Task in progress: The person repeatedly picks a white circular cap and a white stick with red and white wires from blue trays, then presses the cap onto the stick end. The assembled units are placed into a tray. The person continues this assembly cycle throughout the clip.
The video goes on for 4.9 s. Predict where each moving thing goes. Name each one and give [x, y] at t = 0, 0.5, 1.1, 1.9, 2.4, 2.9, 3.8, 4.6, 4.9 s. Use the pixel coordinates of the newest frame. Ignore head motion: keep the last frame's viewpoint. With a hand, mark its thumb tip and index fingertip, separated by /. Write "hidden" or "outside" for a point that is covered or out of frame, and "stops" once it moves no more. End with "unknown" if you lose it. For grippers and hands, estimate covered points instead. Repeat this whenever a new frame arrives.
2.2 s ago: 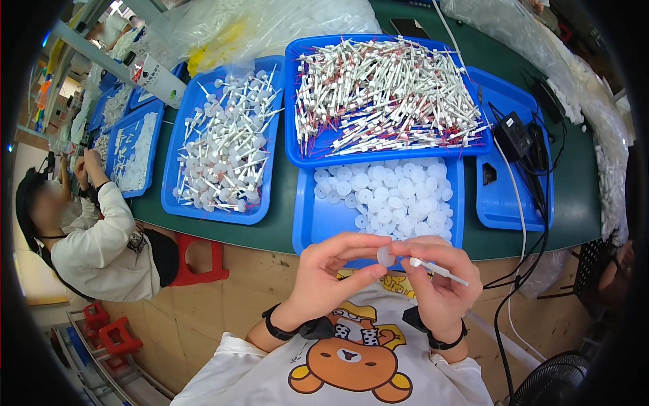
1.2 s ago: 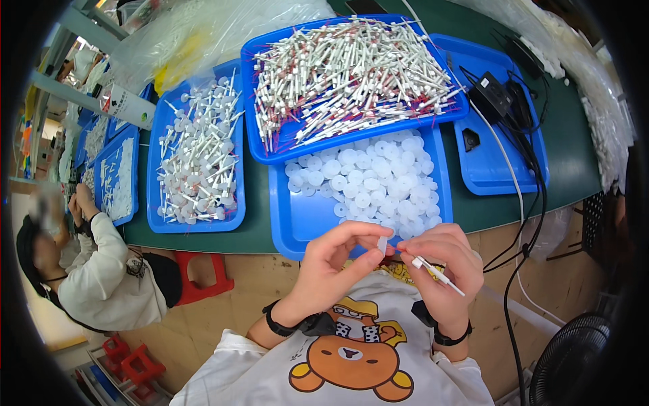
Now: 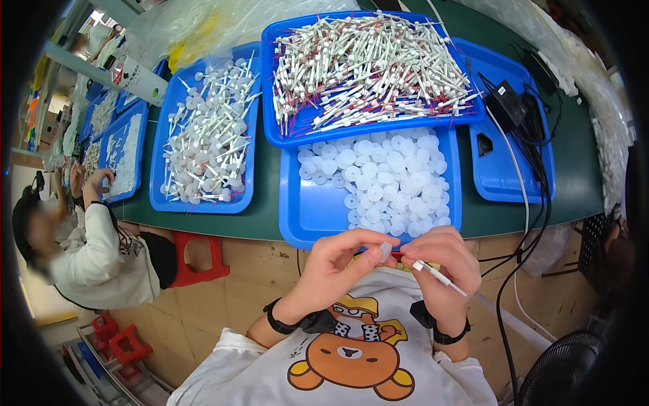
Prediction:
white circular cap: [384, 252] [392, 252] [389, 247] [386, 268] [195, 160] hidden hidden hidden hidden
white stick with red wires: [438, 276] [438, 256] [418, 255] [404, 270] [213, 152] hidden hidden hidden hidden
white circular cap: hidden hidden hidden hidden hidden hidden [343, 200] [373, 224] [378, 237]
left hand: [379, 258]/[394, 241] [385, 266]/[398, 232] [384, 259]/[396, 228] [378, 275]/[387, 253] [213, 170]/[190, 149] [350, 209]/[354, 186] [347, 210]/[346, 190] [365, 240]/[375, 204] [363, 252]/[374, 211]
right hand: [405, 262]/[409, 251] [396, 264]/[400, 240] [407, 260]/[410, 240] [395, 267]/[382, 271] [456, 231]/[451, 219] [443, 81]/[445, 70] [418, 57]/[436, 61] [441, 225]/[462, 207] [443, 229]/[461, 216]

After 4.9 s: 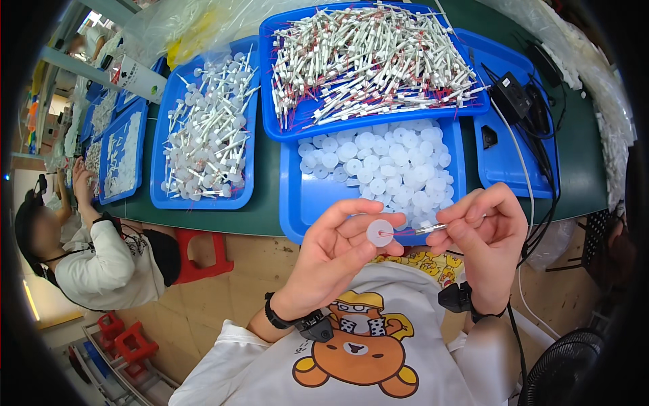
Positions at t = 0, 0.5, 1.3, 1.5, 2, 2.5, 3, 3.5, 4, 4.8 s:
white circular cap: [380, 232] [380, 223] [389, 223] [393, 230] [381, 223] [381, 221] [384, 222] [394, 234] [398, 239] [377, 245]
white stick with red wires: [436, 228] [434, 230] [434, 234] [433, 227] [423, 226] [426, 233] [425, 226] [411, 238] [415, 237] [405, 248]
left hand: [365, 248]/[376, 206] [367, 238]/[373, 205] [378, 235]/[387, 207] [383, 243]/[392, 213] [371, 235]/[381, 208] [373, 240]/[378, 206] [373, 227]/[386, 206] [385, 247]/[391, 216] [391, 257]/[394, 227] [371, 257]/[374, 236]
right hand: [447, 224]/[465, 211] [453, 233]/[466, 224] [447, 236]/[459, 221] [447, 231]/[458, 219] [444, 241]/[450, 239] [434, 250]/[447, 240] [438, 257]/[442, 241] [428, 258]/[431, 242] [416, 244]/[423, 229] [386, 246]/[382, 247]

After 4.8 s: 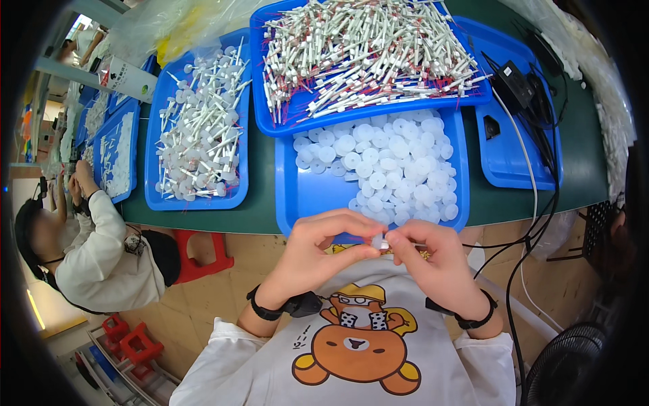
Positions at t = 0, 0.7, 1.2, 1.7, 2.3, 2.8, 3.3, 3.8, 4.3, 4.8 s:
white circular cap: hidden hidden hidden [362, 201] [357, 249] [355, 236] [369, 229] [378, 219] [391, 227] [395, 224]
white stick with red wires: hidden hidden hidden [456, 151] [409, 252] [399, 255] [414, 241] [436, 237] [435, 232] [438, 232]
left hand: [373, 254]/[375, 232] [351, 214]/[349, 192] [373, 217]/[371, 201] [358, 214]/[348, 208] [349, 274]/[346, 230] [355, 259]/[346, 221] [370, 249]/[359, 213] [383, 240]/[374, 204] [395, 242]/[394, 211] [398, 238]/[395, 210]
right hand: [388, 243]/[383, 244] [447, 131]/[448, 126] [420, 83]/[421, 80] [456, 170]/[463, 147] [418, 264]/[410, 247] [404, 278]/[401, 255] [425, 261]/[418, 238] [437, 260]/[430, 237] [449, 246]/[444, 231] [440, 239]/[440, 221]

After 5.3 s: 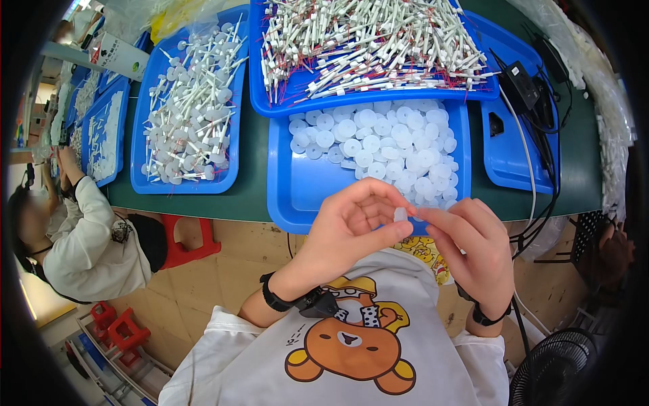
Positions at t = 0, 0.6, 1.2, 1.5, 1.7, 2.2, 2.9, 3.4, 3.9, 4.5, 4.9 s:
white circular cap: [401, 215] [395, 238] [395, 241] [395, 237] [389, 234] [394, 240] [427, 243] [407, 242] [397, 249] [379, 237] [384, 233]
white stick with red wires: [432, 225] [422, 246] [409, 244] [420, 254] [404, 243] [415, 238] [440, 241] [422, 247] [419, 253] [409, 233] [413, 227]
left hand: [402, 231]/[401, 204] [387, 260]/[395, 222] [392, 260]/[399, 227] [396, 253]/[403, 224] [389, 252]/[395, 221] [392, 263]/[396, 230] [423, 260]/[423, 229] [407, 265]/[408, 235] [397, 268]/[396, 240] [390, 248]/[387, 224] [395, 246]/[392, 218]
right hand: [431, 231]/[427, 209] [425, 250]/[429, 238] [423, 254]/[419, 237] [410, 257]/[409, 239] [403, 257]/[402, 240] [411, 246]/[422, 235] [438, 244]/[434, 245] [422, 254]/[423, 245] [411, 258]/[404, 250] [436, 233]/[438, 223] [440, 228]/[442, 216]

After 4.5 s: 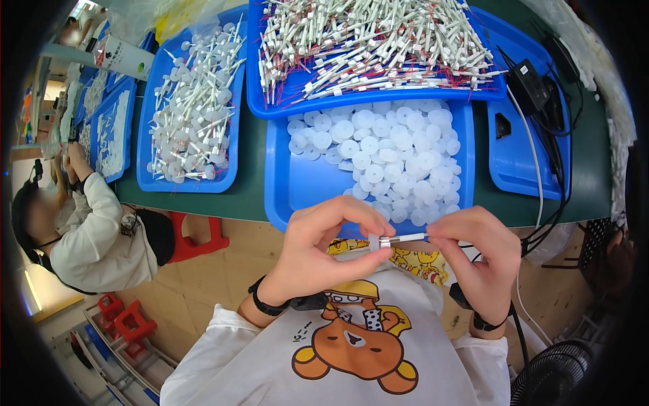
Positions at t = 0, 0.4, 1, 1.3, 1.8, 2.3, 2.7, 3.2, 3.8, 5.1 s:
white circular cap: [374, 242] [379, 237] [366, 228] [357, 224] [345, 225] [338, 228] [213, 150] hidden hidden hidden
white stick with red wires: [405, 239] [410, 233] [397, 228] [389, 227] [377, 229] [370, 229] [242, 132] hidden hidden hidden
left hand: [385, 253]/[383, 229] [390, 251]/[387, 223] [376, 251]/[373, 213] [368, 247]/[364, 212] [354, 246]/[354, 214] [347, 248]/[343, 217] [222, 158]/[208, 140] [302, 171]/[295, 145] [347, 175]/[338, 161] [346, 176]/[328, 175]
right hand: [434, 239]/[435, 230] [438, 234]/[439, 223] [425, 238]/[423, 220] [414, 239]/[413, 218] [399, 244]/[401, 225] [401, 239]/[399, 218] [435, 212]/[435, 188] [449, 110]/[447, 99] [416, 68]/[421, 60] [427, 23]/[424, 15]

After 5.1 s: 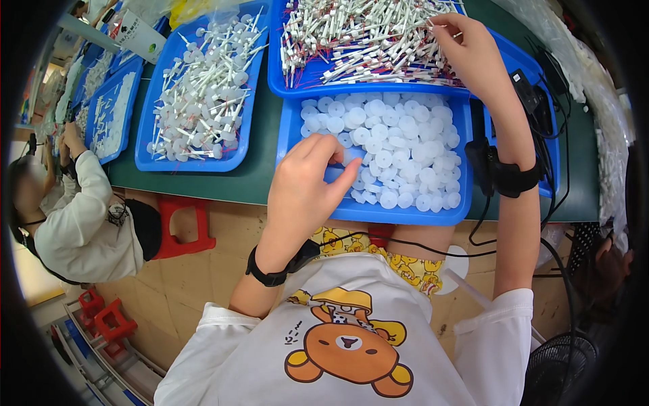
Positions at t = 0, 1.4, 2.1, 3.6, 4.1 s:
white circular cap: hidden [391, 249] [387, 228] [387, 264] [320, 206]
white stick with red wires: [436, 26] [478, 266] [442, 270] [399, 260] [351, 205]
left hand: [353, 163]/[337, 160] [374, 276]/[396, 232] [379, 258]/[379, 211] [381, 274]/[395, 252] [318, 223]/[313, 190]
right hand: [434, 30]/[431, 24] [462, 279]/[508, 258] [418, 281]/[458, 274] [399, 265]/[392, 266] [416, 221]/[410, 188]

